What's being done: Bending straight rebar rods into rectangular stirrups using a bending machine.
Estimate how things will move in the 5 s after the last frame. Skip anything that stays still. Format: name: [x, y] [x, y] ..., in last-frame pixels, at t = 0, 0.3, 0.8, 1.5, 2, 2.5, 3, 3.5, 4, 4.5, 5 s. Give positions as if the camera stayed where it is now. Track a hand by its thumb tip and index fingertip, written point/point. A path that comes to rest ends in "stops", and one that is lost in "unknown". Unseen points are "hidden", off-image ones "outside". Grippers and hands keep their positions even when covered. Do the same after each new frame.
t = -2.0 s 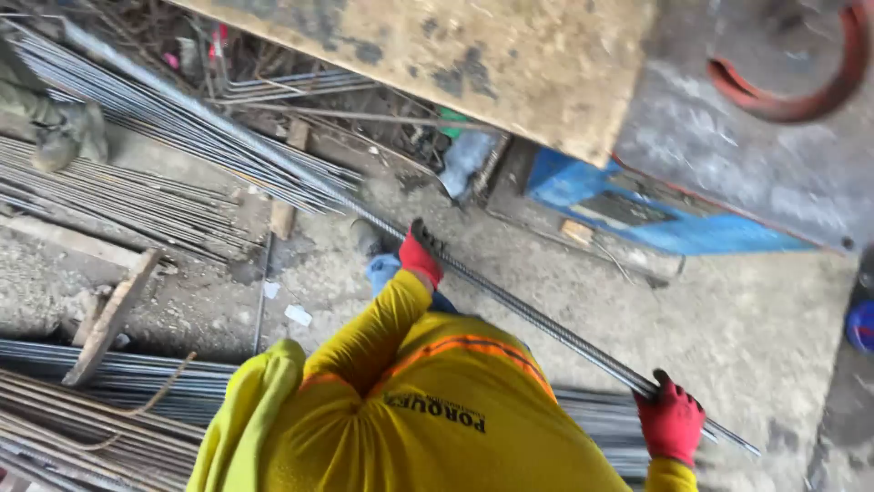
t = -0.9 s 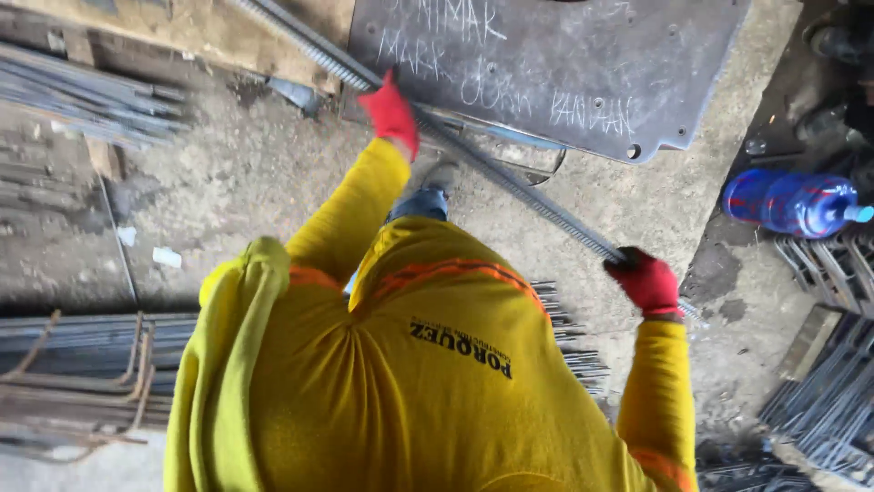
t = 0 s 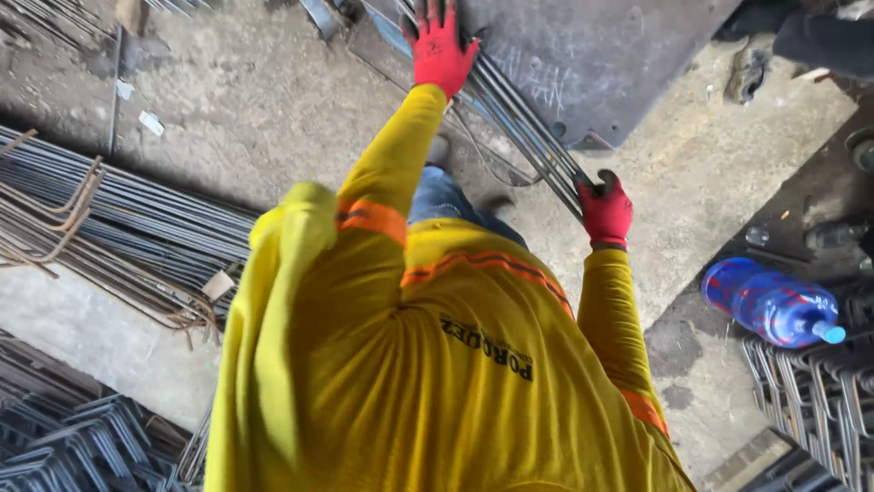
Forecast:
bundle of steel rebar rods: [471, 68] [510, 129] [495, 117] [465, 66] [473, 75] [452, 63] [450, 60] [449, 56] [449, 56] [455, 61] [437, 46]
left hand: [474, 43]/[443, 2] [466, 112]/[488, 134] [490, 105]/[504, 127] [496, 97]/[504, 115] [494, 100]/[497, 108] [490, 106]/[489, 123] [489, 104]/[491, 116] [486, 104]/[487, 114] [486, 105]/[488, 112] [502, 109]/[490, 117] [485, 100]/[488, 116]
right hand: [580, 183]/[602, 175] [665, 236]/[653, 236] [632, 185]/[600, 188] [562, 177]/[568, 173] [572, 189]/[579, 182] [577, 202]/[568, 195] [562, 204]/[552, 200] [560, 200]/[555, 198] [558, 200]/[554, 198] [562, 205]/[559, 202] [552, 205]/[549, 204]

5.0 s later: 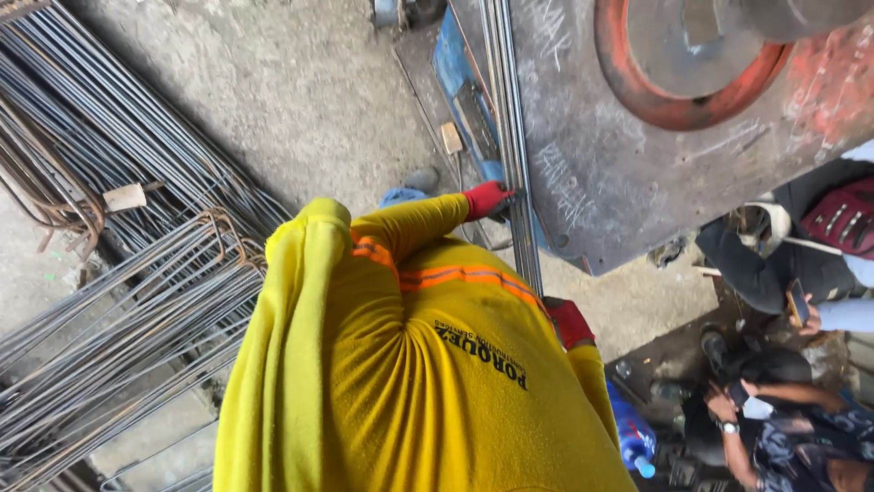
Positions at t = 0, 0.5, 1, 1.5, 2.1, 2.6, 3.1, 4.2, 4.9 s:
bundle of steel rebar rods: [508, 123] [504, 107] [499, 99] [502, 91] [529, 63] [600, 105] [644, 101] [729, 107] [706, 105]
left hand: [521, 188]/[514, 200] [527, 190]/[511, 203] [517, 186]/[512, 209] [520, 178]/[517, 193] [532, 70]/[532, 97] [610, 107]/[595, 127] [667, 105]/[633, 114] [733, 142]/[747, 124] [608, 126]/[622, 82]
right hand: [531, 301]/[526, 297] [540, 296]/[532, 281] [517, 242]/[516, 246] [507, 244]/[511, 247] [543, 306]/[538, 307] [596, 333]/[589, 335] [655, 331]/[647, 330] [767, 281]/[780, 291] [742, 276]/[751, 278]

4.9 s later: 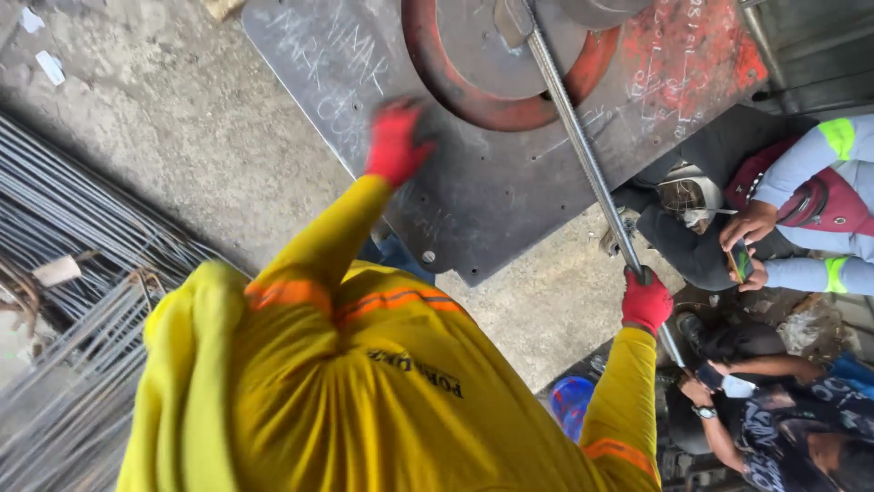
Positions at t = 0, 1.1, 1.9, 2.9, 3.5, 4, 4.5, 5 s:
bundle of steel rebar rods: [563, 102] [582, 151] [584, 153] [501, 144] [474, 106] [468, 113] [456, 69] [448, 81]
left hand: [432, 144]/[426, 102] [286, 177]/[279, 177] [265, 178]/[262, 191] outside outside outside outside outside
right hand: [631, 268]/[642, 269] [624, 271]/[635, 275] [628, 271]/[639, 277] [413, 313]/[414, 323] [275, 201]/[272, 215] [271, 202]/[274, 218] [269, 190]/[267, 199] [269, 183]/[273, 194]

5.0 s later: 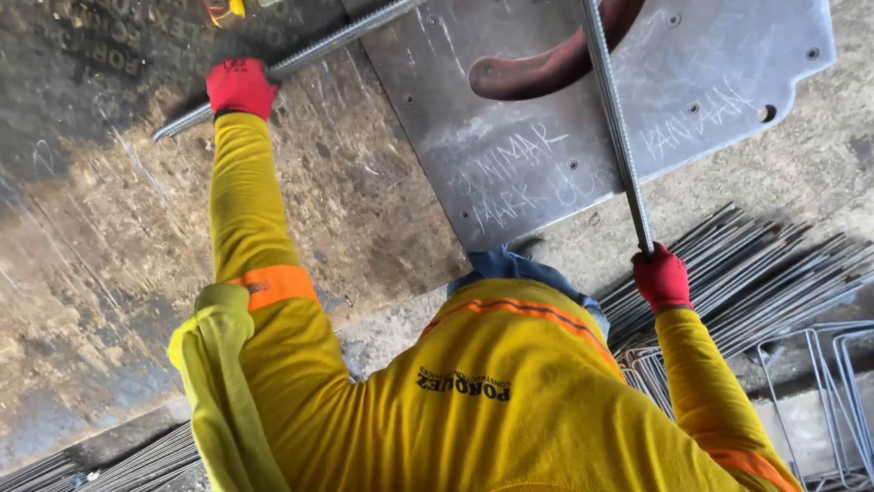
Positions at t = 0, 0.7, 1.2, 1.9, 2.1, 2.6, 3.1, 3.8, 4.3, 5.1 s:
bundle of steel rebar rods: [595, 41] [618, 24] outside outside outside outside outside [443, 67] [436, 58] [433, 59]
left hand: [277, 82]/[264, 78] [222, 59]/[199, 31] [298, 165]/[271, 176] [510, 272]/[506, 288] [517, 269]/[510, 284] [536, 264]/[532, 281] [526, 264]/[524, 277] [555, 328]/[554, 328] [558, 332]/[556, 329] [540, 351]/[529, 345]
right hand: [641, 257]/[643, 257] [633, 239]/[638, 258] [706, 207]/[715, 225] outside outside outside outside [445, 77]/[451, 68] [452, 66]/[472, 65] [440, 74]/[452, 78]

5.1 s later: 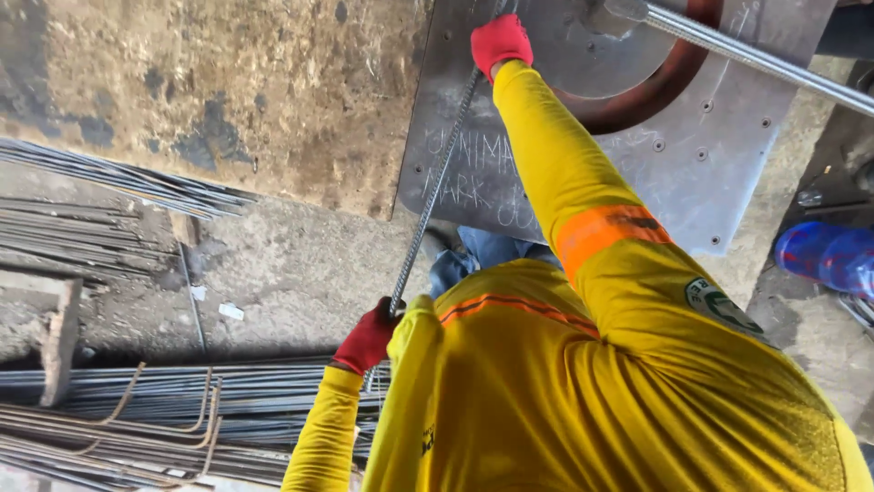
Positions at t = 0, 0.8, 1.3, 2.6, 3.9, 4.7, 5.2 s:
bundle of steel rebar rods: [503, 11] [474, 99] [476, 132] [441, 224] [447, 161] [488, 86] [403, 91]
left hand: [407, 319]/[400, 311] [408, 307]/[411, 307] [422, 332]/[418, 333] [411, 327]/[428, 331] [467, 118]/[467, 125] [505, 89]/[504, 96] [434, 111]/[430, 113]
right hand: [492, 41]/[497, 55] [487, 58]/[488, 65] [600, 169]/[629, 159] [539, 277]/[545, 278] [392, 350]/[397, 351] [409, 345]/[422, 334] [501, 375]/[509, 371]

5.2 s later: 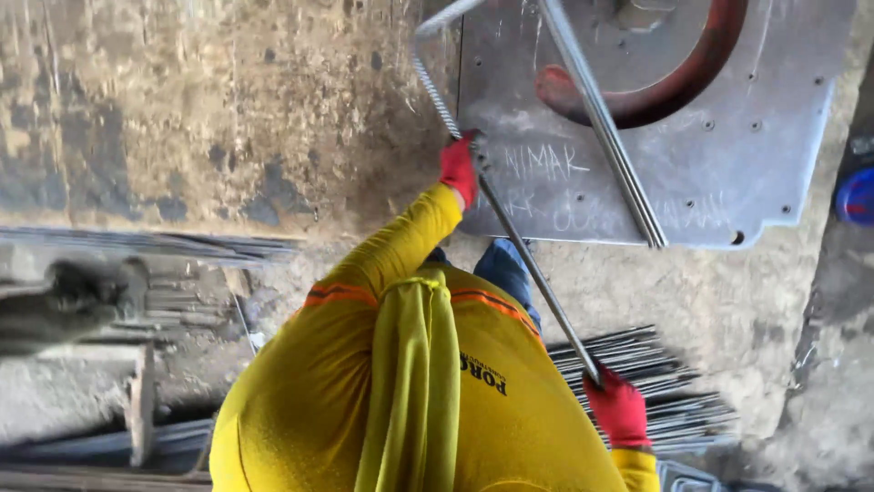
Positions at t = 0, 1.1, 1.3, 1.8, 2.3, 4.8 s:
bundle of steel rebar rods: [448, 123] [511, 139] [495, 140] [438, 135] [449, 134] [423, 119]
left hand: [481, 136]/[476, 138] [531, 115]/[534, 121] [509, 116]/[520, 119] [427, 70]/[391, 56] [414, 63]/[418, 54] unknown
right hand: [586, 379]/[592, 374] [843, 176]/[835, 153] [707, 177]/[704, 145] [656, 166]/[689, 163] [634, 153]/[661, 144] [654, 152]/[678, 145]

